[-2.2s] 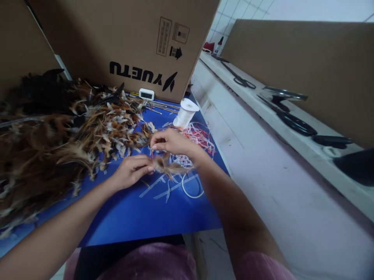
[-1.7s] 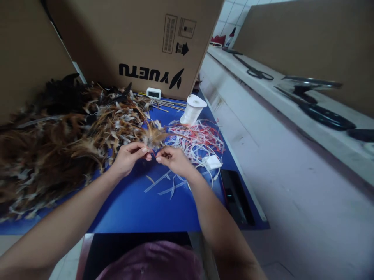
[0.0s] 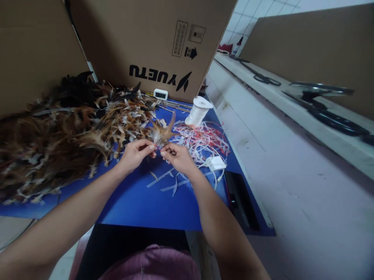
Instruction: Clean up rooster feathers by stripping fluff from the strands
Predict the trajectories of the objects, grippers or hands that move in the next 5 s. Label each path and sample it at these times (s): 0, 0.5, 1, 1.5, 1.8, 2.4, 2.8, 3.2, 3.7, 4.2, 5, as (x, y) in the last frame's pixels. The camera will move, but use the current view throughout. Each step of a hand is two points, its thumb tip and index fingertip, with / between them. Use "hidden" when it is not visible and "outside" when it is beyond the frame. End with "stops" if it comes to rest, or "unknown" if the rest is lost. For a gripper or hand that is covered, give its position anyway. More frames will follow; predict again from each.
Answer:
small brown feather tuft with red tie: (161, 135) (160, 134) (160, 135) (161, 137) (161, 139) (167, 160) (165, 140) (162, 137) stops
left hand: (156, 147)/(156, 149) (154, 145)/(154, 148) (154, 146)/(154, 149) (154, 147)/(155, 150) (152, 148)/(154, 150) (158, 157)/(160, 162) (158, 151)/(158, 154) (155, 150)/(156, 153) (154, 150)/(155, 154) (155, 153)/(157, 154) (153, 145)/(151, 149)
right hand: (162, 153)/(161, 153) (158, 151)/(156, 150) (158, 146)/(160, 151) (156, 148)/(158, 151) (159, 152)/(156, 153) (163, 152)/(162, 154) (159, 150)/(162, 154) (158, 148)/(160, 149) (157, 147)/(160, 150) (160, 149)/(163, 151) (158, 150)/(164, 153)

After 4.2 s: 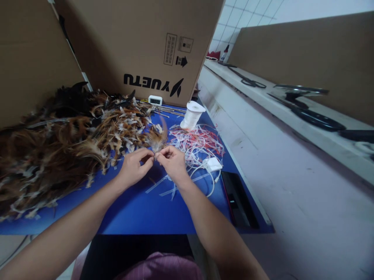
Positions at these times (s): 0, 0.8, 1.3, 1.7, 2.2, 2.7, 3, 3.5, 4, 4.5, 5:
small brown feather tuft with red tie: (158, 140) (157, 142) (155, 144) (152, 146) (151, 152) (155, 161) (156, 163) (156, 167) (157, 163) (157, 166) (154, 167)
left hand: (152, 158)/(155, 159) (150, 151)/(148, 155) (149, 150)/(146, 152) (147, 148)/(145, 152) (152, 151)/(149, 151) (156, 155)/(150, 155) (158, 157)/(153, 159) (159, 162)/(156, 165) (158, 160)/(156, 158) (159, 162)/(157, 163) (156, 158)/(154, 158)
right hand: (157, 154)/(160, 156) (155, 155)/(161, 158) (151, 159)/(157, 160) (151, 159)/(153, 158) (158, 157)/(154, 155) (160, 155)/(157, 152) (160, 156)/(157, 153) (159, 157)/(154, 156) (162, 155)/(157, 153) (160, 157)/(156, 155) (154, 163)/(153, 161)

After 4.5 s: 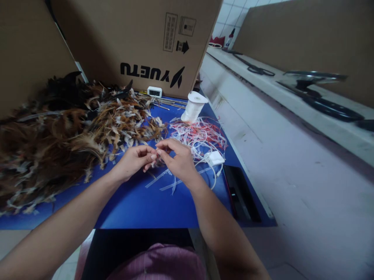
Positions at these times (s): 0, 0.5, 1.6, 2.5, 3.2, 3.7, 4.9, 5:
small brown feather tuft with red tie: (156, 160) (153, 161) (155, 157) (155, 153) (155, 152) (154, 155) (157, 157) (157, 157)
left hand: (158, 156)/(157, 157) (155, 152)/(153, 153) (156, 154)/(151, 153) (150, 153)/(152, 152) (151, 153)/(152, 150) (154, 153)/(151, 146) stops
right hand: (159, 151)/(155, 149) (153, 157)/(153, 155) (156, 157)/(154, 160) (157, 154)/(152, 152) (160, 151)/(153, 150) (156, 153)/(154, 151) (155, 153)/(156, 155) (155, 153)/(156, 155)

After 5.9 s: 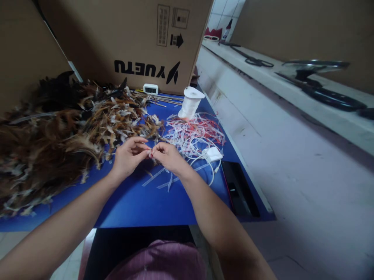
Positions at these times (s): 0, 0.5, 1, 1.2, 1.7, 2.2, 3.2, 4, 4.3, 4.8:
small brown feather tuft with red tie: (154, 157) (155, 159) (157, 159) (156, 159) (157, 160) (156, 159) (155, 158) (160, 162) (157, 148) (142, 133)
left hand: (151, 152)/(147, 142) (151, 151)/(145, 141) (151, 151)/(144, 141) (151, 151)/(144, 142) (149, 150)/(142, 143) (147, 148)/(138, 142) (146, 147)/(136, 142) (151, 154)/(153, 153) (144, 144)/(144, 147) (132, 137)/(131, 138)
right hand: (150, 152)/(153, 156) (153, 153)/(154, 156) (157, 154)/(157, 157) (157, 156)/(158, 158) (158, 156)/(159, 158) (159, 157)/(157, 159) (158, 159)/(155, 161) (157, 154)/(156, 156) (168, 138)/(168, 141) (161, 145)/(160, 145)

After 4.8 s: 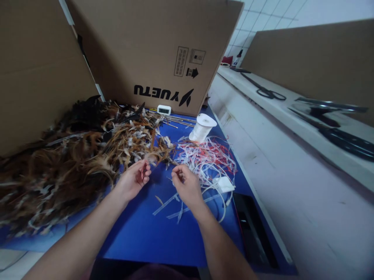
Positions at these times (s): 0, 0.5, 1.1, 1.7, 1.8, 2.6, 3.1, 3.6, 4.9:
small brown feather tuft with red tie: (157, 158) (152, 170) (144, 185) (66, 178) (56, 177) (69, 181) hidden hidden hidden
left hand: (147, 162)/(146, 164) (150, 166)/(146, 169) (130, 188)/(125, 194) unknown
right hand: (174, 174)/(173, 173) (166, 181)/(162, 181) (165, 185)/(159, 186) (164, 187)/(160, 189) stops

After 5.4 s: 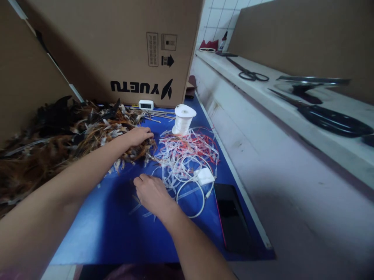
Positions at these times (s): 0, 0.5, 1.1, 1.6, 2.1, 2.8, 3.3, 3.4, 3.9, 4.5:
bunch of brown and white feathers: (146, 148) (143, 148) (138, 158) (136, 158) (135, 160) (129, 163) (129, 163) (130, 163) stops
left hand: (144, 138)/(152, 139) (136, 141)/(138, 142) (126, 164)/(126, 161) (120, 162)/(123, 161) (118, 164)/(122, 160) (112, 164)/(116, 158) (130, 177)/(136, 171) (133, 180)/(138, 174) (133, 180)/(135, 183) (135, 188)/(137, 187)
right hand: (138, 188)/(137, 186) (139, 187)/(137, 186) (139, 187)/(137, 186) (131, 193)/(129, 195) (156, 167)/(149, 161) (148, 166)/(144, 165) (149, 164)/(150, 161) (148, 164)/(150, 161) (147, 165)/(147, 162) (142, 168)/(142, 166)

